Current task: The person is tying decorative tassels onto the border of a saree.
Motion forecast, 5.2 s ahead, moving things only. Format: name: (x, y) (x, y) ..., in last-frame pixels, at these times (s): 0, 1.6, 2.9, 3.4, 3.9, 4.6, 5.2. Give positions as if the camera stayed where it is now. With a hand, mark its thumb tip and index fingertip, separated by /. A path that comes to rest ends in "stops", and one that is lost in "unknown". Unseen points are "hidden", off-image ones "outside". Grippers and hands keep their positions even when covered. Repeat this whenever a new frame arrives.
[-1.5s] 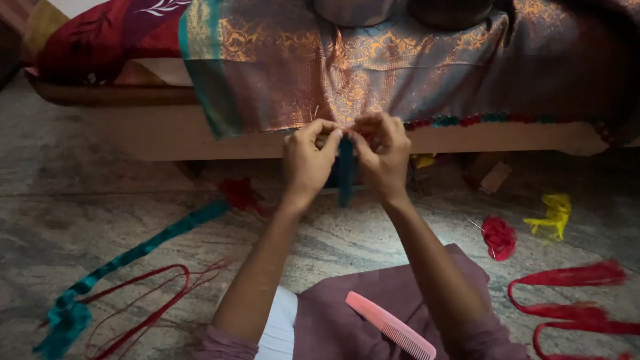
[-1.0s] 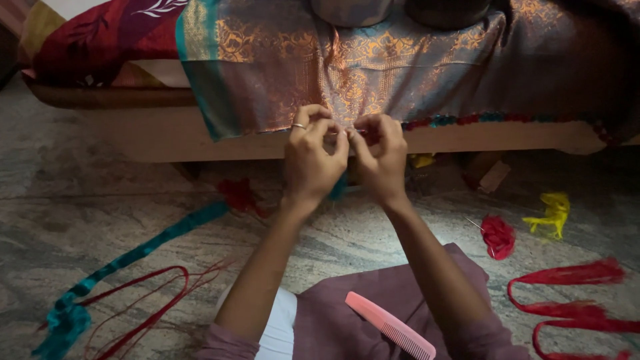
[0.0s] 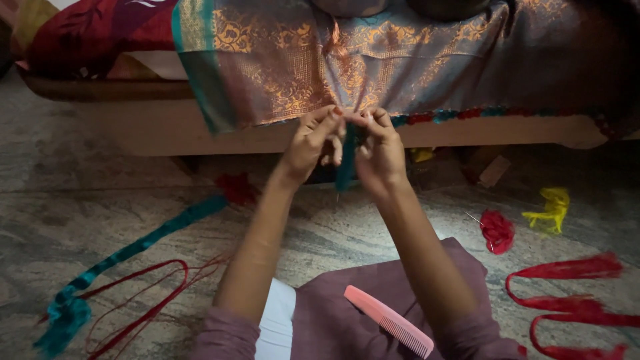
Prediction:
black-handled scissors: hidden hidden (368, 195) (383, 199) (418, 192) (428, 168) (412, 158)
short teal thread bundle: (347, 160) (326, 158) (320, 173) (322, 156) (332, 161) (326, 176) (328, 175)
left hand: (336, 112)/(346, 126) (318, 129)/(314, 135) (307, 140)/(309, 141) (315, 136)/(310, 131) (330, 133)/(336, 140) (334, 146)/(343, 148) (331, 146)/(336, 158)
right hand: (367, 114)/(368, 113) outside (387, 215)/(398, 233) (400, 223)/(411, 236) (428, 221)/(436, 229) (448, 213)/(468, 193) (429, 193)/(444, 174)

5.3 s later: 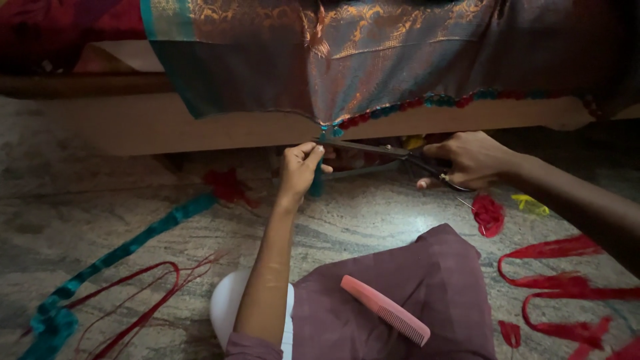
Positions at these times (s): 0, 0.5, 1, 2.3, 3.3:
short teal thread bundle: (317, 174) (319, 181) (317, 192) (392, 274) (401, 231)
left hand: (322, 146)/(326, 158) (322, 145)/(327, 158) (324, 147)/(328, 151) (273, 160)/(268, 158) (294, 103)/(310, 112)
right hand: (423, 191)/(444, 174) (424, 195)/(439, 175) (419, 200)/(430, 183) (430, 297)/(424, 278) (418, 208)/(410, 199)

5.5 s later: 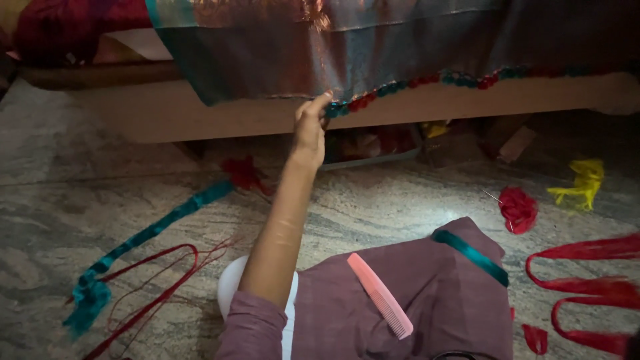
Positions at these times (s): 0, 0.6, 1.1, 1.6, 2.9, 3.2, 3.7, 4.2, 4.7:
short teal thread bundle: (472, 255) (472, 255) (472, 255) (472, 255) (469, 258) (403, 205) (318, 187) (325, 166) (324, 170)
left hand: (327, 95)/(329, 101) (321, 100)/(322, 111) (325, 117)/(331, 116) (349, 130)/(347, 134) (292, 118)/(296, 115) (291, 125)/(287, 124) (314, 127)/(307, 125) stops

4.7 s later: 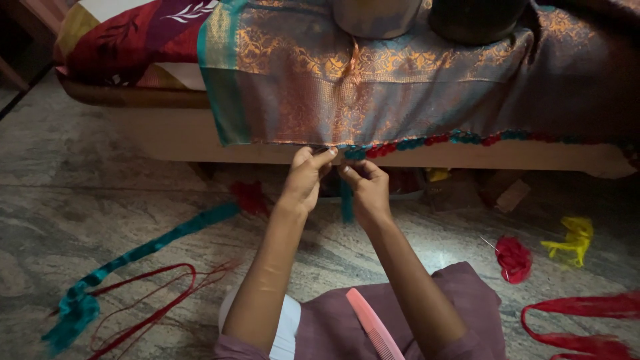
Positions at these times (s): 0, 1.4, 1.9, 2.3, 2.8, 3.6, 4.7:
short teal thread bundle: (346, 198) (345, 195) (338, 200) (341, 201) (334, 192) (334, 183) (346, 148)
left hand: (332, 150)/(325, 149) (332, 148)/(325, 146) (331, 146)/(327, 143) (334, 147)/(327, 141) (335, 148)/(331, 143) (343, 133)/(353, 129) (340, 131)/(351, 135)
right hand: (343, 167)/(341, 162) (342, 163)/(340, 157) (341, 162)/(340, 158) (344, 167)/(343, 161) (353, 160)/(362, 150) (358, 116)/(355, 114) (376, 61)/(373, 59)

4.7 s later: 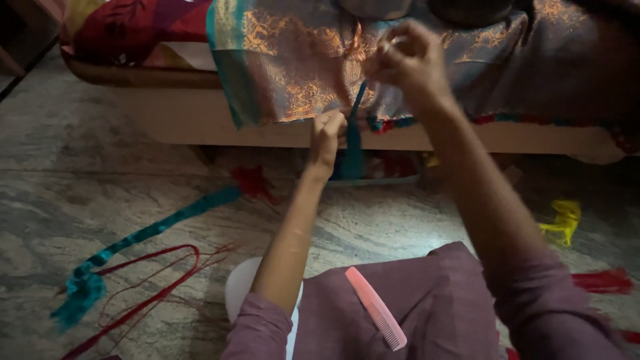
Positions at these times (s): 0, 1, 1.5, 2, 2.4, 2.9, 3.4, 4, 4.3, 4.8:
pink comb: (376, 308) (376, 308) (376, 308) (376, 308) (376, 308) (376, 308) (376, 308) (376, 308) (383, 272) (427, 139)
short teal thread bundle: (353, 135) (365, 73) (388, 163) (340, 187) (342, 182) (345, 170) (345, 170) (345, 164) (350, 167) (344, 163)
left hand: (345, 119)/(356, 124) (349, 137)/(358, 131) (341, 140)/(331, 140) (338, 144)/(327, 146) (341, 153)/(335, 147) (348, 144)/(352, 149) (344, 146)/(342, 142) (346, 136)/(352, 141) (348, 134)/(357, 140) (347, 130)/(356, 134)

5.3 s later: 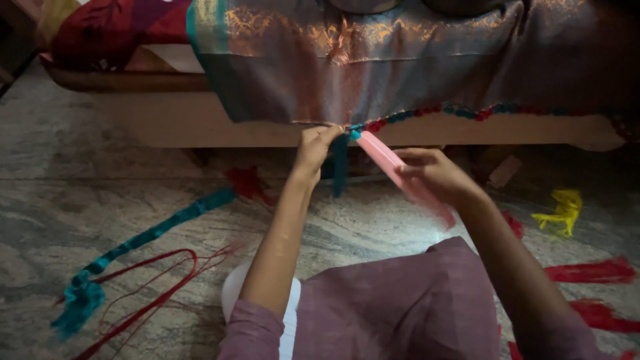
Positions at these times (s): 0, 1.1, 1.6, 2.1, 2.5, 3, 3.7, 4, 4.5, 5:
pink comb: (405, 178) (406, 187) (397, 131) (379, 300) (388, 315) stops
left hand: (340, 129)/(345, 136) (340, 135)/(350, 143) (332, 135)/(340, 138) (340, 145)/(347, 140) (338, 147)/(340, 144) (335, 137)/(340, 145) (337, 143)/(343, 143) (334, 140)/(342, 141) stops
right hand: (398, 169)/(392, 155) (395, 171)/(391, 167) (375, 150)/(365, 134) (387, 280)/(380, 284) (345, 140)/(339, 145) (339, 150)/(329, 151) (351, 66)/(350, 57) (347, 62)/(344, 63) (354, 67)/(348, 64) (352, 69)/(346, 65)

